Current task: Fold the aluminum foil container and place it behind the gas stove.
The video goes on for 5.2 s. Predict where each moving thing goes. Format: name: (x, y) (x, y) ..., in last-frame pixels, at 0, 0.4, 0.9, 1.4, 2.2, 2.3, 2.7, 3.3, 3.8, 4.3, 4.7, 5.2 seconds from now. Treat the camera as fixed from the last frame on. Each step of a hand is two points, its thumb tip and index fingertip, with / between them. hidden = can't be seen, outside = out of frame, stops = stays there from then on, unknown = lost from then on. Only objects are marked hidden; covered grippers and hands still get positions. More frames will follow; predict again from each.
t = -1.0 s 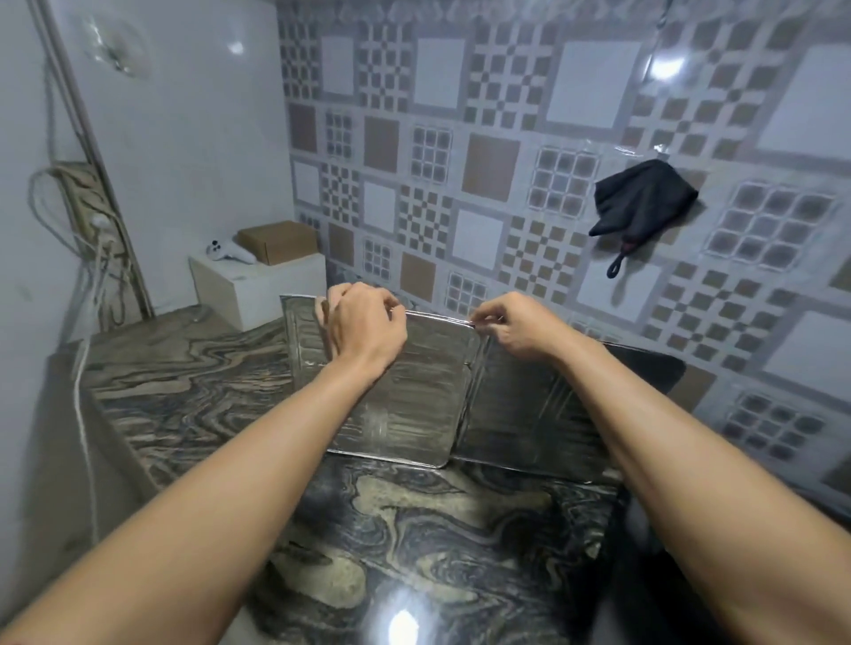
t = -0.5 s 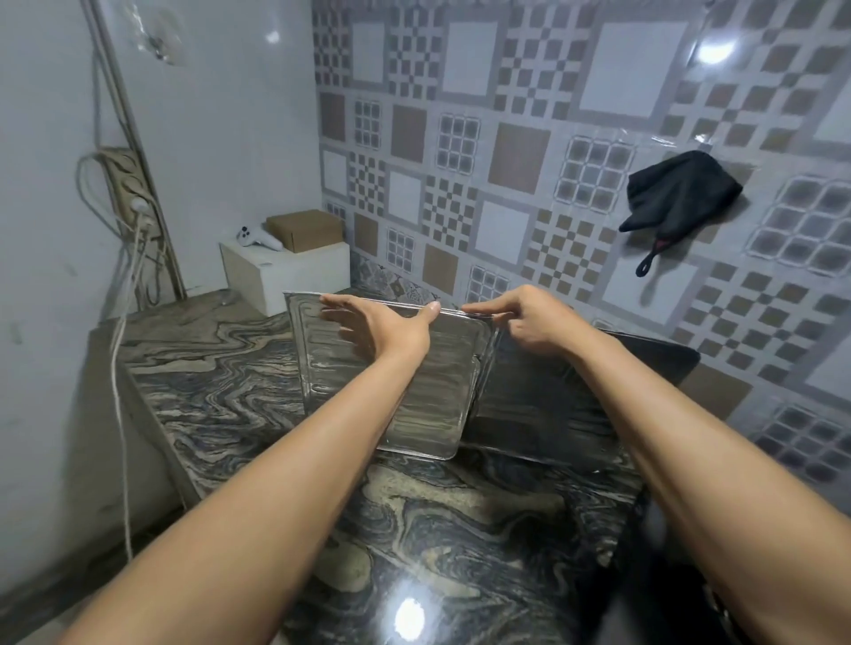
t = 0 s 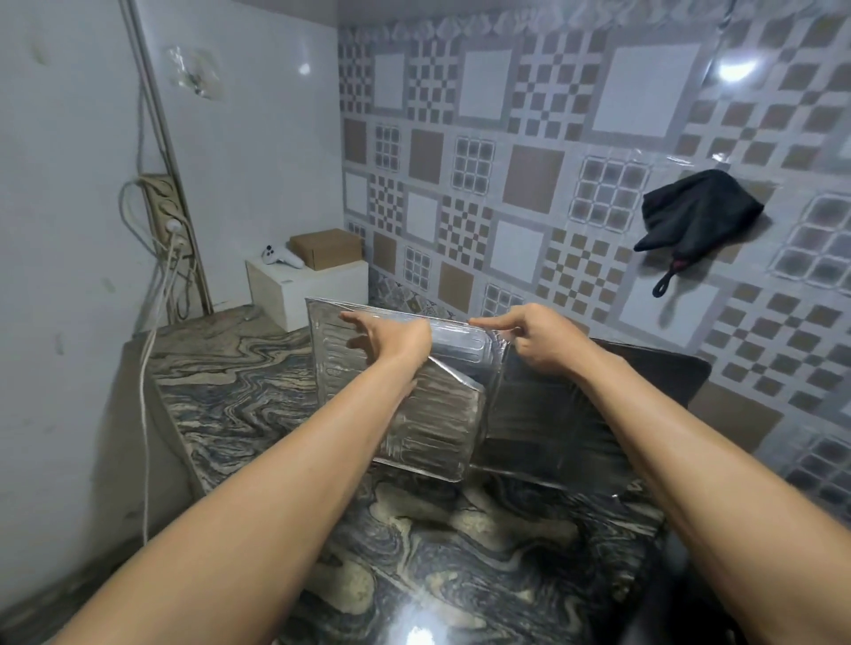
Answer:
folding aluminum foil splash guard: (468, 399) (501, 379) (549, 378) (652, 399) (753, 431) (785, 443) outside outside outside outside outside outside
left hand: (415, 324)/(346, 311) (404, 289)/(369, 283) (468, 332)/(460, 279) (543, 340)/(593, 302) (647, 373)/(689, 330) (671, 384)/(727, 345) (741, 443)/(751, 377) (732, 435)/(743, 425) (722, 426)/(714, 418) (708, 428)/(728, 382) (739, 430)/(784, 368) (744, 417)/(770, 347)
right hand: (502, 339)/(468, 321) (561, 325)/(518, 297) (579, 328)/(551, 292) (713, 367)/(691, 325) (771, 379)/(746, 336) (803, 392)/(781, 351) outside (822, 401)/(815, 338) (752, 387)/(740, 351) (730, 407)/(742, 344) (726, 403)/(746, 336) (847, 459)/(827, 397)

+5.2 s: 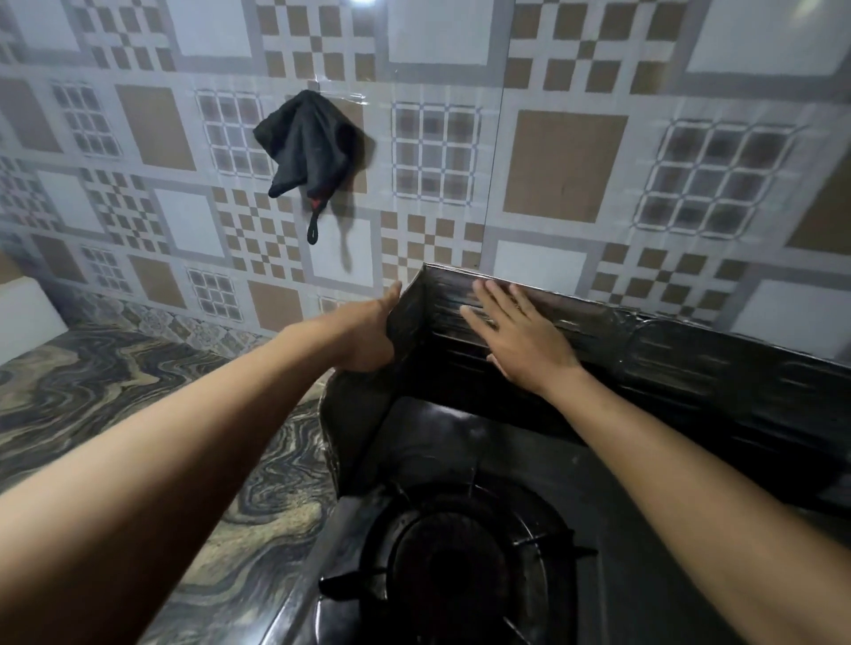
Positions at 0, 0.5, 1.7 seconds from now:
folding aluminum foil splash guard: (512, 366) (482, 353) (491, 355)
left hand: (381, 349)/(398, 271) (370, 341)/(388, 263) (549, 332)/(463, 292)
right hand: (495, 350)/(467, 301) (468, 316)/(441, 284) (604, 390)/(616, 323)

